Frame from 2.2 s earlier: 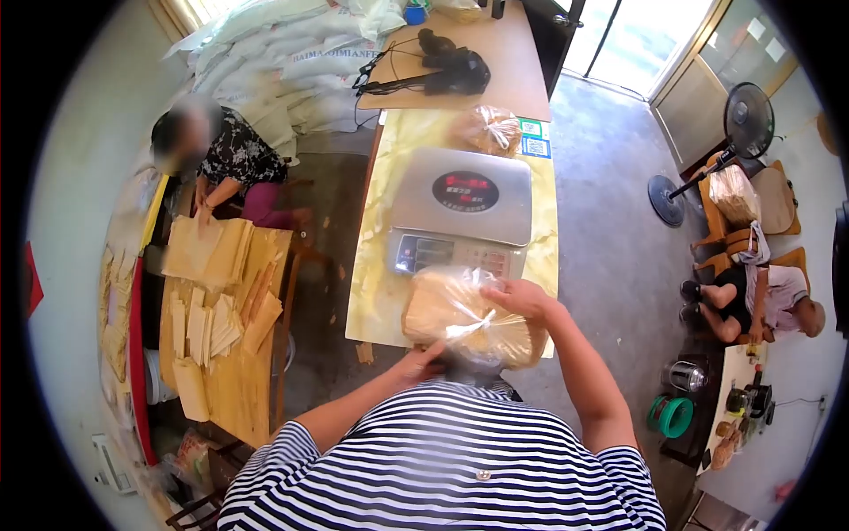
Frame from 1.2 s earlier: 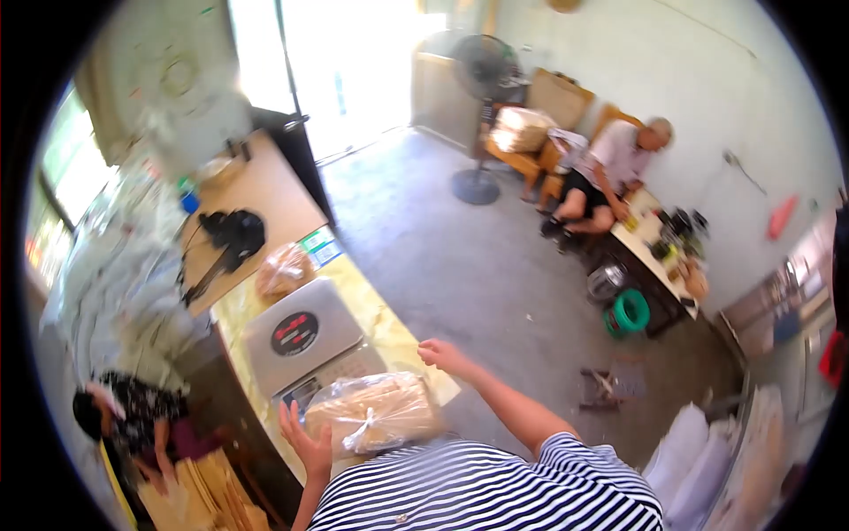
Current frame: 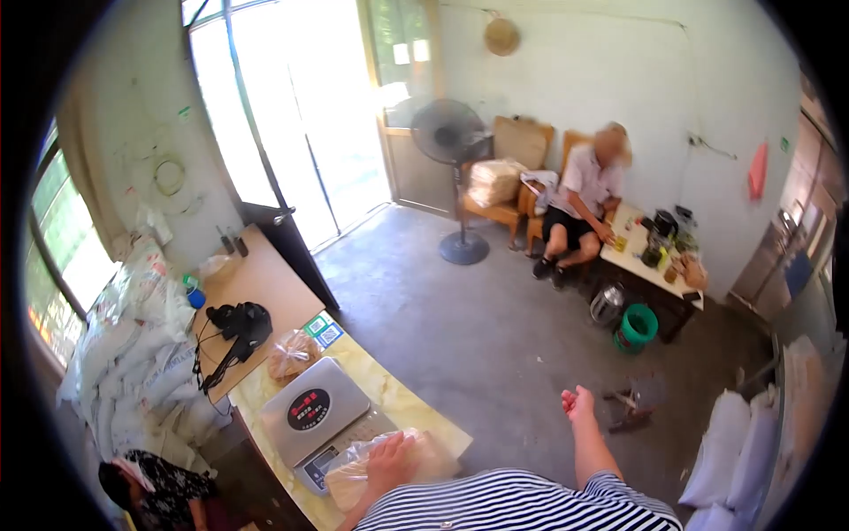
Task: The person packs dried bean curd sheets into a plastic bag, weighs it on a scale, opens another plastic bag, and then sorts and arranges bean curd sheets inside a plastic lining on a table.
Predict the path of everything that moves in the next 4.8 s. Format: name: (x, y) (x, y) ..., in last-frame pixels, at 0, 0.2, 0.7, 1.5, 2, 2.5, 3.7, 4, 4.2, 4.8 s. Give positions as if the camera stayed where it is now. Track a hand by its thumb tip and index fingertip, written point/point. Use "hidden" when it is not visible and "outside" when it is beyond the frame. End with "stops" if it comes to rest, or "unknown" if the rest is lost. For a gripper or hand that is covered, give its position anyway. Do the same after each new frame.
right hand: (581, 385)/(571, 390) (556, 380)/(554, 381) (545, 376)/(542, 377) (505, 330)/(500, 329) (409, 397)/(410, 390) (422, 410)/(423, 403) (416, 405)/(418, 398) (430, 399)/(432, 392) (439, 391)/(441, 385) (444, 329)/(445, 321)

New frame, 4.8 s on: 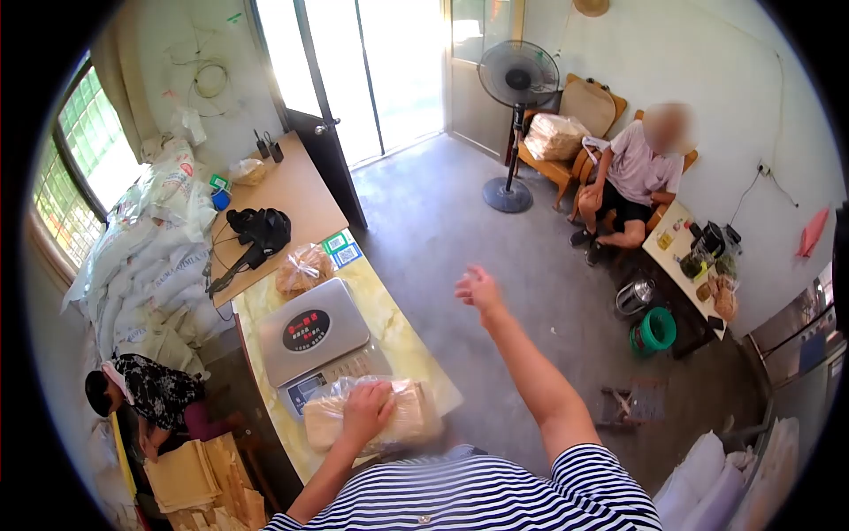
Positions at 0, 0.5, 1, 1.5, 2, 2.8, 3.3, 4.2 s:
large knotted clear plastic bag of dried bean curd sheets: (370, 416) (373, 416) (372, 416) (389, 419) (378, 418) (364, 418) (370, 414) (375, 416)
right hand: (466, 278)/(469, 269) (443, 367)/(441, 363) (446, 369)/(446, 364) (581, 369)/(588, 366) (464, 446)/(462, 442) (462, 412)/(462, 399) (438, 380)/(442, 361) (471, 389)/(472, 385)

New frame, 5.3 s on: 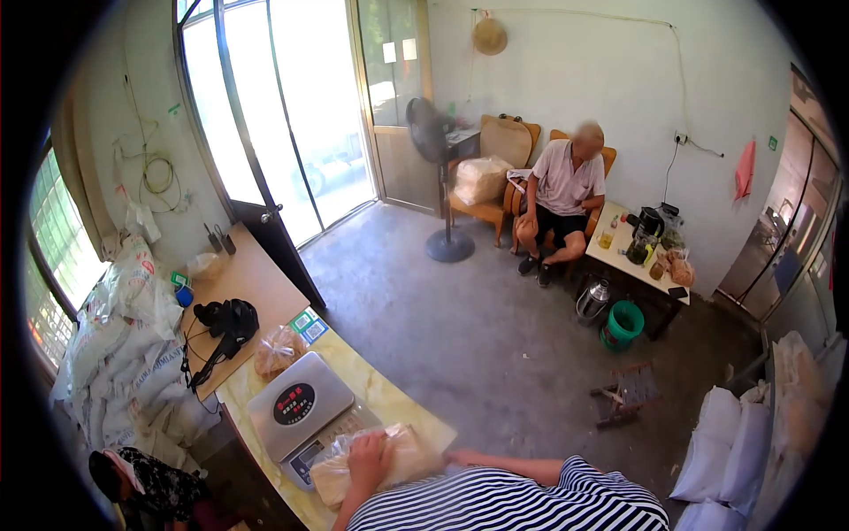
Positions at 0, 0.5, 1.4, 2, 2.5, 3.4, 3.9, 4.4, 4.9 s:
right hand: (445, 469)/(442, 462) (447, 470)/(442, 464) (449, 472)/(445, 467) (558, 333)/(567, 329) (533, 356)/(542, 352) (552, 336)/(563, 329) (604, 333)/(613, 329) (568, 307)/(575, 300) (561, 287)/(571, 276)

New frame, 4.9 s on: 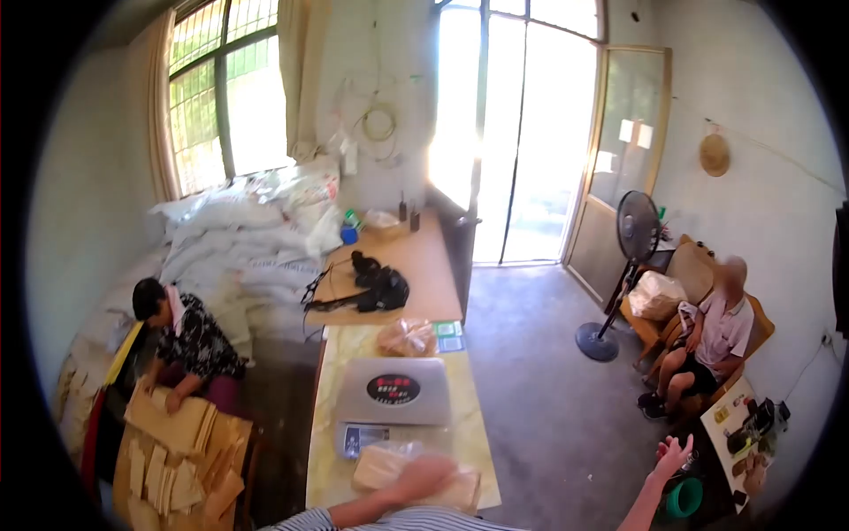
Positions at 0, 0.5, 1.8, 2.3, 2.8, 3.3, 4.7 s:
right hand: (675, 438)/(687, 433) (615, 439)/(622, 429) (566, 446)/(570, 430) (552, 433)/(565, 412) (524, 385)/(543, 354) (527, 382)/(554, 349) (487, 438)/(500, 407)

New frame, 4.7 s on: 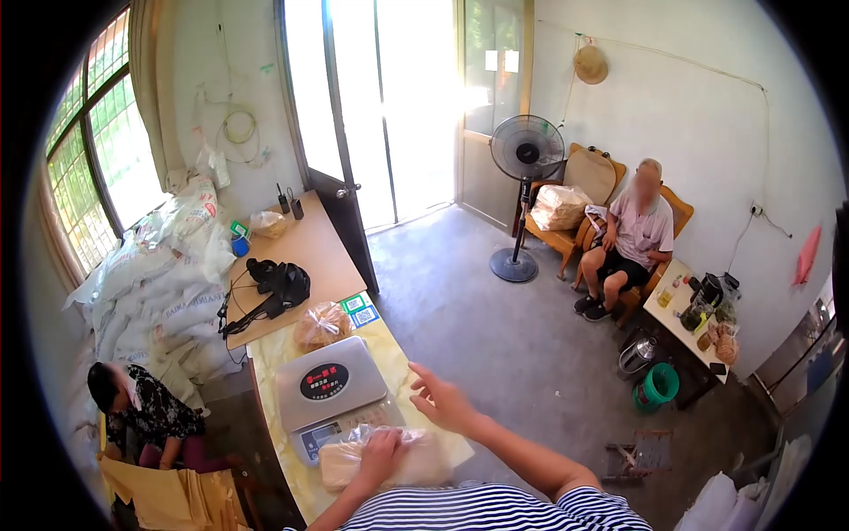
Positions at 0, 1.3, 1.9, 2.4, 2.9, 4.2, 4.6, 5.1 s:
right hand: (414, 401)/(414, 367) (420, 387)/(425, 349) (442, 381)/(453, 346) (420, 373)/(428, 331) (419, 427)/(415, 395) (469, 346)/(479, 320) (426, 428)/(424, 399) (480, 353)/(490, 327)

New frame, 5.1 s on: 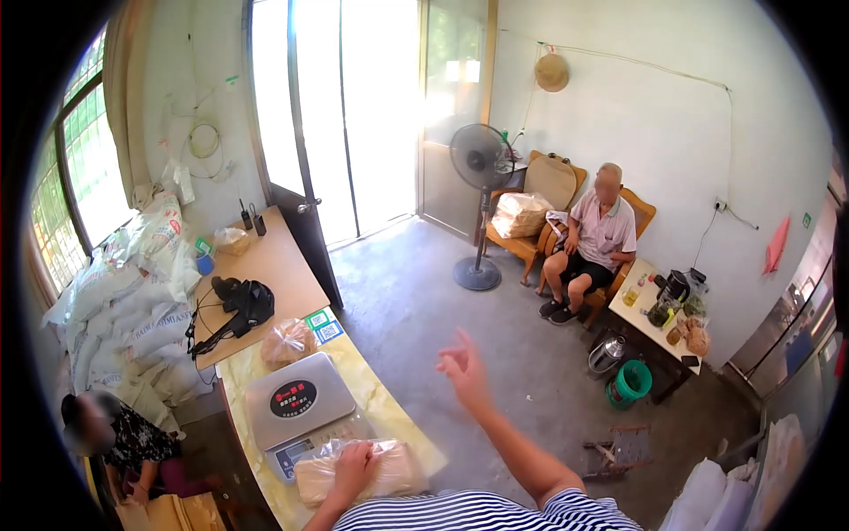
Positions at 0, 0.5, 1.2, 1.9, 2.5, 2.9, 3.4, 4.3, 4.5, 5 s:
large knotted clear plastic bag of dried bean curd sheets: (358, 473) (360, 472) (361, 472) (360, 472) (359, 471) (359, 471) (356, 473) (340, 473) (335, 474) (342, 475)
left hand: (378, 457)/(373, 448) (376, 458)/(372, 449) (377, 457)/(372, 447) (376, 458)/(372, 447) (377, 458)/(372, 447) (376, 458)/(372, 448) (371, 464)/(364, 452) (353, 491)/(344, 469) (337, 490)/(329, 470) (313, 503)/(309, 486)
right hand: (443, 364)/(451, 337) (406, 390)/(413, 357) (399, 458)/(390, 447) (396, 465)/(386, 454) (399, 462)/(391, 451) (398, 462)/(390, 452) (394, 475)/(382, 461) (369, 487)/(354, 468) (349, 494)/(337, 470) (368, 502)/(376, 482)

